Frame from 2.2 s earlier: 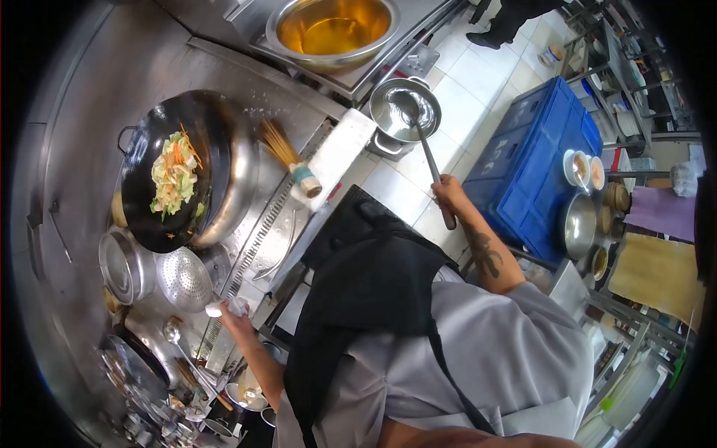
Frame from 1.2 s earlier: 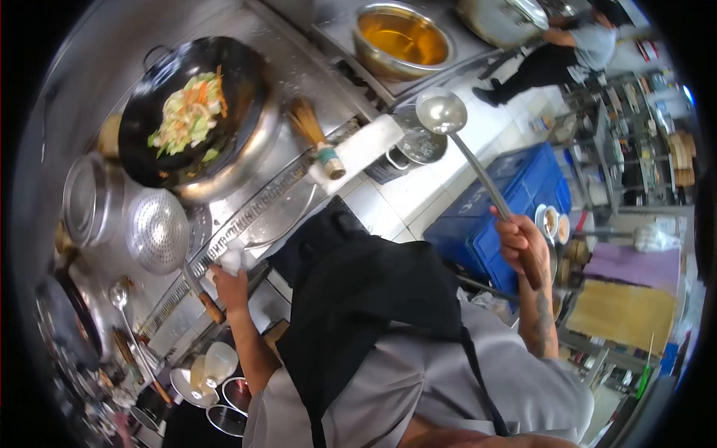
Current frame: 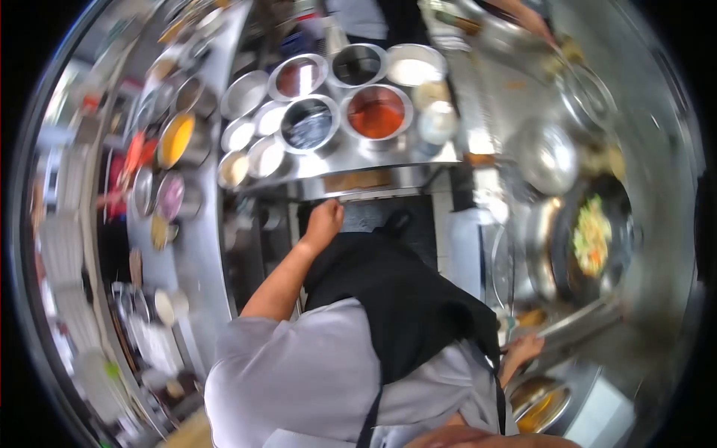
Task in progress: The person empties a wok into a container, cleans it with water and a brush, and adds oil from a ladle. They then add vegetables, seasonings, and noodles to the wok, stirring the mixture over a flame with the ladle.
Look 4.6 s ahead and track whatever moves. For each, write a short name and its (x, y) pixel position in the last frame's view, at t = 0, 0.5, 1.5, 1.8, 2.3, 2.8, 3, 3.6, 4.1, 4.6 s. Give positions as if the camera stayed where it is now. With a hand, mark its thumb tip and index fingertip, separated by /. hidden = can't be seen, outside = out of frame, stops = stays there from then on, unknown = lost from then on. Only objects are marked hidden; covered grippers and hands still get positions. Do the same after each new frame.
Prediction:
long steel ladle with wooden handle: (571, 319) (600, 297) (564, 247) (573, 234) (559, 220) (462, 121) (368, 104) (257, 117) (248, 114) (249, 110)
small metal spoon: hidden hidden hidden hidden (222, 133) (226, 135) (223, 140) (201, 133) (213, 168) (218, 166)
left hand: (341, 207)/(339, 208) (253, 155)/(248, 143) (213, 129)/(213, 131) (211, 127)/(211, 128) (214, 128)/(214, 132) (212, 138)/(215, 140) (205, 145)/(209, 147) (186, 141)/(191, 142) (205, 166)/(205, 167) (212, 165)/(212, 167)
right hand: (536, 330)/(534, 333) (563, 302)/(560, 306) (523, 258)/(520, 264) (525, 252)/(522, 259) (512, 249)/(510, 255) (429, 203)/(432, 204) (359, 184)/(362, 182) (275, 170)/(279, 161) (271, 164)/(274, 156) (269, 174)/(275, 161)

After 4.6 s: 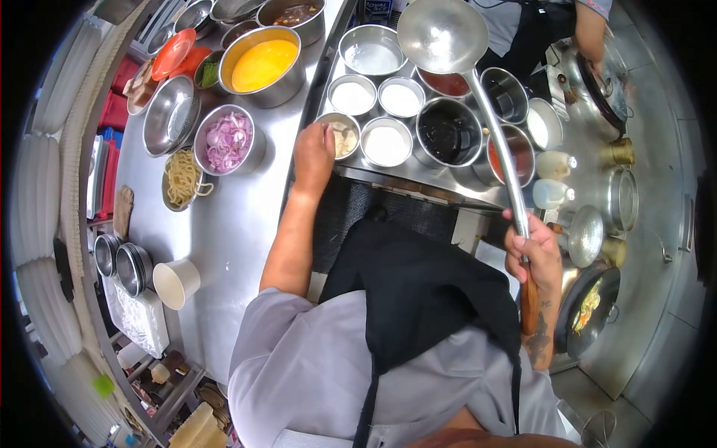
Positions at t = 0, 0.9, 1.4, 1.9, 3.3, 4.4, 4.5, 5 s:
long steel ladle with wooden handle: (493, 129) (472, 133) (445, 178) (489, 162) (494, 198) stops
small metal spoon: (338, 133) (327, 141) (308, 123) (383, 133) (367, 112) (373, 118) (370, 128) (362, 146)
left hand: (330, 129)/(327, 131) (306, 139)/(306, 140) (277, 131)/(277, 132) (376, 137)/(373, 135) (355, 114)/(351, 115) (355, 114)/(353, 116) (359, 124)/(355, 124) (342, 145)/(336, 142)
right hand: (518, 238)/(505, 213) (507, 243)/(496, 221) (482, 250)/(471, 234) (511, 244)/(500, 226) (514, 275)/(504, 258) (510, 278)/(502, 263) (511, 278)/(502, 263) (503, 262)/(498, 248)

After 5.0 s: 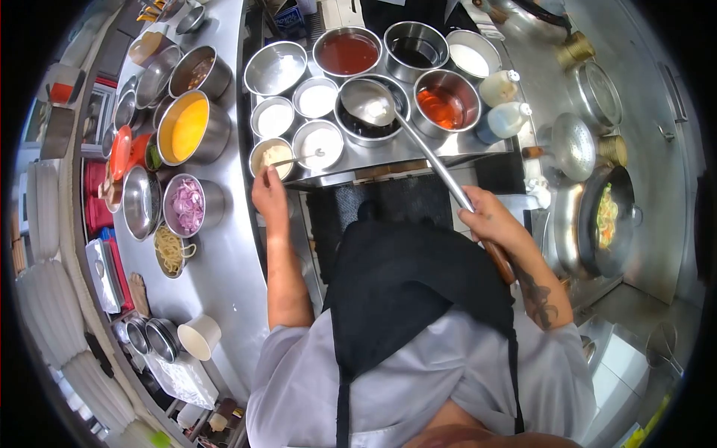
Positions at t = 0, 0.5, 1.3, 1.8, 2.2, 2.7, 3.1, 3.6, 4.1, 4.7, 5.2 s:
long steel ladle with wooden handle: (428, 155) (426, 155) (455, 162) (631, 229) (624, 262) (619, 269) (614, 268) (621, 283) (614, 287) (626, 289) (626, 284)
squeeze bottle with tan top: (502, 122) (502, 122) (502, 122) (502, 122) (502, 122) (506, 121) (511, 123) (549, 115) (645, 185) (637, 195) (638, 202)
left hand: (271, 168)/(269, 167) (266, 158)/(264, 155) (273, 148)/(267, 141) (491, 164)/(486, 140) (519, 155)/(502, 113) (523, 144)/(507, 106) (528, 143)/(515, 112) (563, 136)/(552, 100) (639, 205)/(650, 171) (630, 193)/(645, 198) (629, 205)/(641, 202)
right hand: (461, 213)/(454, 199) (460, 215)/(454, 208) (501, 211)/(480, 208) (615, 294)/(612, 272) (604, 288)/(613, 283) (607, 285)/(604, 286) (607, 284)/(604, 280) (613, 292)/(612, 292) (603, 300)/(602, 299) (611, 304)/(609, 303) (609, 298)/(608, 295)

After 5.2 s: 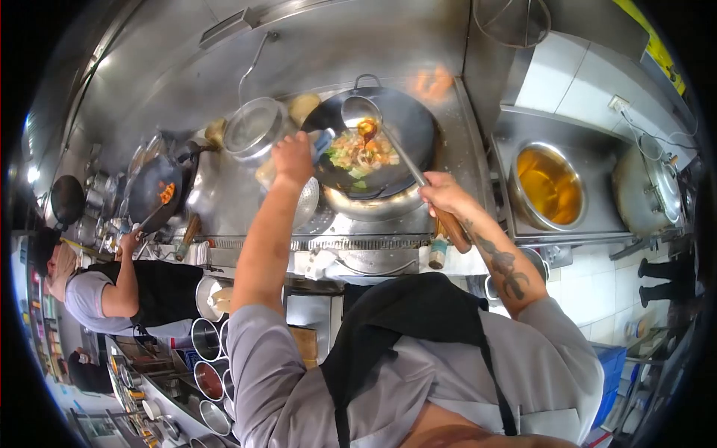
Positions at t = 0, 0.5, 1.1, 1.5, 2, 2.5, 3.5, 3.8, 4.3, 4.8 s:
long steel ladle with wooden handle: (403, 155) (424, 152) (343, 162) (212, 298) (210, 341) (211, 342) (203, 339) (202, 334) (203, 262) (359, 150)
squeeze bottle with tan top: (294, 157) (229, 235) (236, 297) (253, 296) stops
left hand: (308, 160)/(299, 141) (242, 229)/(215, 232) (245, 297)/(222, 301) (258, 300)/(231, 308) (278, 352)/(262, 346) (263, 364)/(246, 359) (267, 364)/(252, 357) (265, 356)/(250, 351) (235, 303)/(215, 304) (237, 289)/(217, 292)
right hand: (420, 191)/(418, 191) (451, 188)/(448, 170) (375, 211)/(372, 197) (250, 309)/(245, 307) (233, 345)/(231, 341) (232, 344)/(234, 344) (225, 341)/(224, 341) (221, 335)/(221, 336) (231, 269)/(227, 272) (376, 182)/(375, 182)

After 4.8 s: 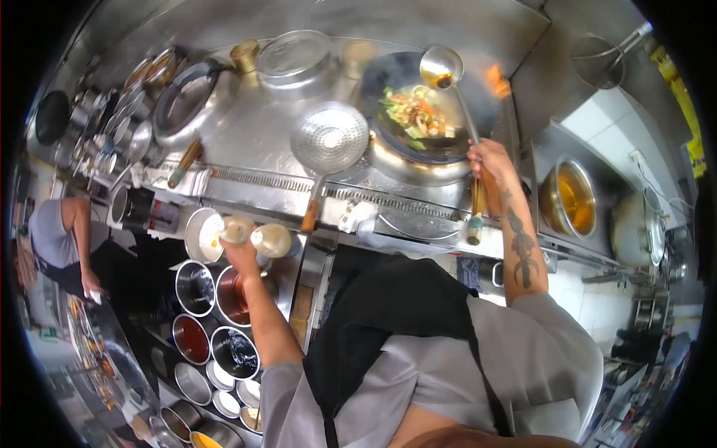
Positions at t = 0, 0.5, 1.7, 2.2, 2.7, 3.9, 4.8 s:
long steel ladle with wooden handle: (465, 112) (479, 125) (495, 124) (496, 123) (488, 122) (474, 157) (480, 140)
squeeze bottle of dark sauce: (236, 231) (219, 220) (381, 80) (414, 82) (311, 117) (242, 233) (239, 237)
left hand: (255, 229)/(225, 230) (237, 218)/(210, 216) (396, 86)/(402, 66) (418, 99)/(408, 72) (330, 111)/(298, 100) (255, 236)/(233, 228) (454, 160)/(449, 160)
right hand: (472, 147)/(469, 147) (484, 158)/(485, 152) (504, 166)/(499, 161) (506, 159)/(504, 158) (495, 154)/(493, 151) (505, 210)/(499, 190) (502, 186)/(501, 170)

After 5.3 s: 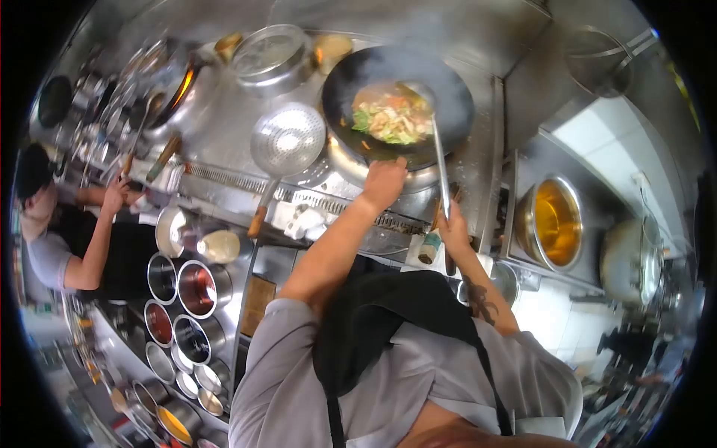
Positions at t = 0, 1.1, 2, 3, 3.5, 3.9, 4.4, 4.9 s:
long steel ladle with wooden handle: (439, 159) (407, 194) (414, 179) (422, 150) (426, 144) (437, 144) (450, 132) (448, 175)
small steel noodle bowl: hidden outside outside (332, 83) (373, 48) (378, 37) (258, 86) (194, 421)
portion of yellow noodles: hidden outside outside (359, 89) (411, 88) stops
left hand: (406, 170)/(401, 170) outside outside (322, 102)/(316, 104) (358, 73)/(356, 68) (362, 63)/(355, 62) (251, 127)/(246, 137) (208, 430)/(207, 423)
right hand: (440, 213)/(448, 199) (387, 215)/(392, 218) (404, 194)/(409, 202) (438, 195)/(432, 191) (436, 171)/(426, 166) (446, 179)/(439, 174) (453, 183)/(457, 167) (451, 192)/(451, 170)

